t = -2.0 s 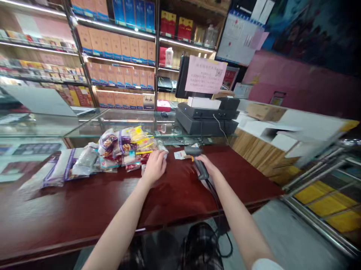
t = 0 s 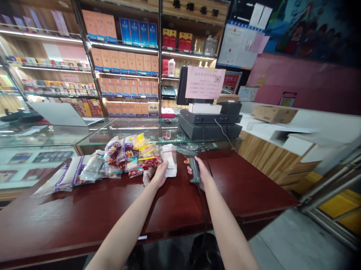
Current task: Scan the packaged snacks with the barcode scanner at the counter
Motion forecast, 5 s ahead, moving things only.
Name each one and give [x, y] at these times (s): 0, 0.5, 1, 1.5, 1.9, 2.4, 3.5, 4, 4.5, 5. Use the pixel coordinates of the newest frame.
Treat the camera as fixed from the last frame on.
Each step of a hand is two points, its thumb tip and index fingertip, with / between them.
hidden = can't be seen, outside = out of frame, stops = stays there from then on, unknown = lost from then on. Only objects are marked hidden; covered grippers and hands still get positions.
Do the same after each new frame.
dark gray barcode scanner: [192, 161] [190, 168] [188, 169] [190, 168] [194, 166] [192, 166] [175, 168] [158, 161] stops
white and clear snack packet: [170, 160] [169, 157] [169, 157] [174, 165] [173, 162] [172, 164] [172, 164] [172, 164] [169, 164] [186, 162]
left hand: [168, 159]/[173, 161] [172, 165]/[170, 158] [172, 166]/[169, 159] [172, 168]/[169, 163] [171, 171]/[175, 162] [174, 174]/[172, 169] [177, 164]/[176, 163] [156, 154]/[166, 158] [154, 153]/[163, 158] [156, 155]/[163, 159]
right hand: [194, 156]/[187, 160] [187, 163]/[185, 165] [185, 164]/[185, 167] [189, 161]/[185, 166] [195, 159]/[188, 164] [195, 159]/[187, 164] [179, 170]/[178, 162] [179, 170]/[183, 163] [169, 165]/[176, 164] [191, 157]/[195, 156]

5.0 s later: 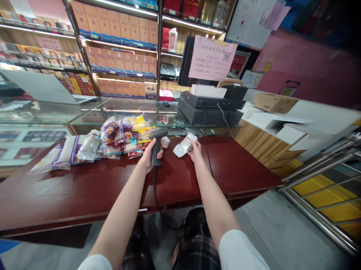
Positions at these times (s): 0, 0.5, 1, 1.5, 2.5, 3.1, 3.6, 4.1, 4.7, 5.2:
dark gray barcode scanner: [157, 144] [167, 151] [168, 153] [168, 152] [162, 148] [152, 144] [133, 135] [120, 133] [117, 136] [130, 142]
white and clear snack packet: [185, 146] [188, 147] [188, 147] [187, 148] [191, 152] [208, 149] [211, 152] stops
small yellow-edged snack packet: [139, 123] [139, 123] [139, 123] [139, 123] [139, 123] [139, 123] [139, 123] [139, 123] [145, 127] [179, 131]
left hand: [157, 137]/[164, 141] [170, 144]/[173, 151] [172, 146]/[173, 154] [171, 145]/[173, 153] [163, 140]/[167, 147] [153, 135]/[159, 142] [128, 126]/[139, 133] [117, 130]/[129, 134] [112, 129]/[125, 139] [127, 135]/[140, 140]
right hand: [191, 141]/[194, 140] [191, 142]/[198, 141] [191, 142]/[197, 140] [189, 143]/[196, 140] [191, 145]/[199, 139] [192, 150]/[192, 145] [188, 145]/[188, 141] [146, 133]/[147, 120] [143, 133]/[145, 127] [185, 133]/[184, 133]

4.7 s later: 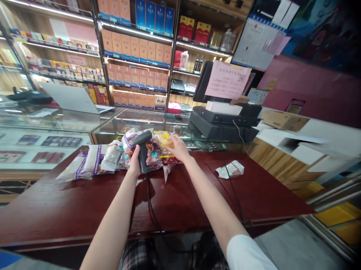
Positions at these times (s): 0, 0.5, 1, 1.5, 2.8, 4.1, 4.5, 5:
dark gray barcode scanner: [143, 149] [155, 156] [170, 165] [172, 165] [147, 151] [152, 153] [163, 159] [167, 164]
small yellow-edged snack packet: [166, 140] [198, 146] [197, 152] [194, 157] [221, 165] stops
small yellow-edged snack packet: [165, 144] [165, 144] [165, 144] [165, 144] [165, 144] [195, 150] stops
left hand: [139, 142]/[149, 152] [154, 149]/[164, 154] [171, 158]/[177, 164] [173, 159]/[177, 167] [142, 143]/[153, 148] [150, 146]/[158, 151] [161, 153]/[169, 160] [169, 157]/[174, 164]
right hand: [164, 146]/[166, 140] [205, 148]/[203, 148] [201, 154]/[199, 151] [197, 156]/[194, 153] [189, 160]/[190, 148] [201, 149]/[199, 151] stops

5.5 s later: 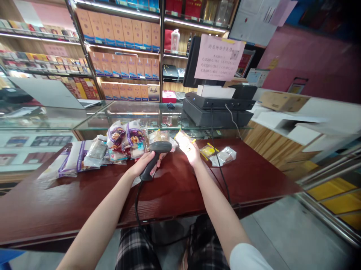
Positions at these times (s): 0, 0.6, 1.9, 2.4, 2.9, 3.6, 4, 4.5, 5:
dark gray barcode scanner: [155, 157] [149, 153] [129, 143] [128, 144] [133, 146] [146, 151] [146, 152] [150, 155] [152, 156]
small yellow-edged snack packet: [186, 140] [188, 140] [200, 148] stops
small yellow-edged snack packet: [159, 136] [159, 136] [154, 139] [155, 141] [184, 135] [185, 137] [176, 141] stops
left hand: [155, 151]/[162, 158] [147, 146]/[156, 152] [123, 136]/[136, 139] [123, 136]/[135, 140] [129, 138]/[140, 141] [145, 144]/[153, 150] [145, 144]/[153, 149] [150, 147]/[158, 152] [152, 149]/[161, 155]

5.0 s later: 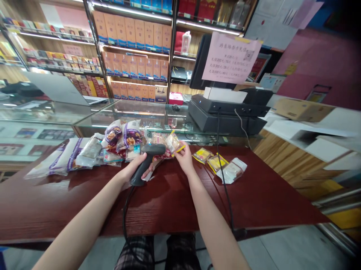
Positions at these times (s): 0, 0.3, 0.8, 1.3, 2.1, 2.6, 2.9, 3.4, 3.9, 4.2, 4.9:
dark gray barcode scanner: [146, 161] [146, 161] [146, 161] [143, 159] [140, 155] [137, 153] [136, 153] [135, 152] [135, 152] [137, 153] [140, 155]
small yellow-edged snack packet: [174, 143] [173, 143] [173, 144] [196, 146] [202, 152] stops
red and clear snack bag: [160, 145] [160, 145] [160, 145] [160, 145] [160, 145] [160, 145] [160, 148] [163, 151] [177, 142] [181, 140] [173, 143]
left hand: [146, 153]/[156, 160] [147, 153]/[156, 160] [147, 153]/[155, 159] [143, 150]/[154, 156] [139, 147]/[148, 155] [135, 145]/[146, 151] [134, 144]/[146, 150] [132, 143]/[144, 149] [133, 142]/[145, 148] [135, 143]/[146, 150] [138, 146]/[147, 154]
right hand: [173, 153]/[178, 141] [173, 153]/[177, 141] [172, 153]/[177, 140] [191, 150]/[199, 142] [191, 159]/[194, 152] [171, 153]/[173, 144] [164, 161]/[165, 151] [172, 163]/[169, 147] [183, 144]/[180, 143] [191, 142]/[184, 145] [182, 149]/[180, 143]

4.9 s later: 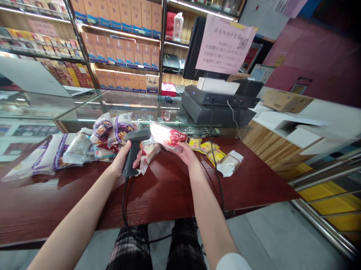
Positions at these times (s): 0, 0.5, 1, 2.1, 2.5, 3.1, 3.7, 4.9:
dark gray barcode scanner: [134, 150] [132, 149] [125, 144] [126, 144] [126, 144] [127, 144] [136, 153] hidden
red and clear snack bag: [168, 136] [171, 133] [185, 140] [198, 149] stops
white and clear snack packet: [166, 140] [166, 140] [166, 140] [166, 140] [166, 140] [175, 142] [171, 133] [167, 137]
left hand: [132, 141]/[142, 148] [129, 139]/[141, 145] [118, 135]/[131, 143] [119, 135]/[130, 144] [120, 135]/[133, 142] [122, 135]/[134, 141] [134, 144]/[144, 150] unknown
right hand: [177, 142]/[175, 136] [177, 140]/[178, 134] [181, 155]/[186, 142] [183, 147]/[181, 138] [166, 155]/[164, 143] [176, 151]/[179, 141] [176, 141]/[179, 133] [174, 144]/[174, 135]

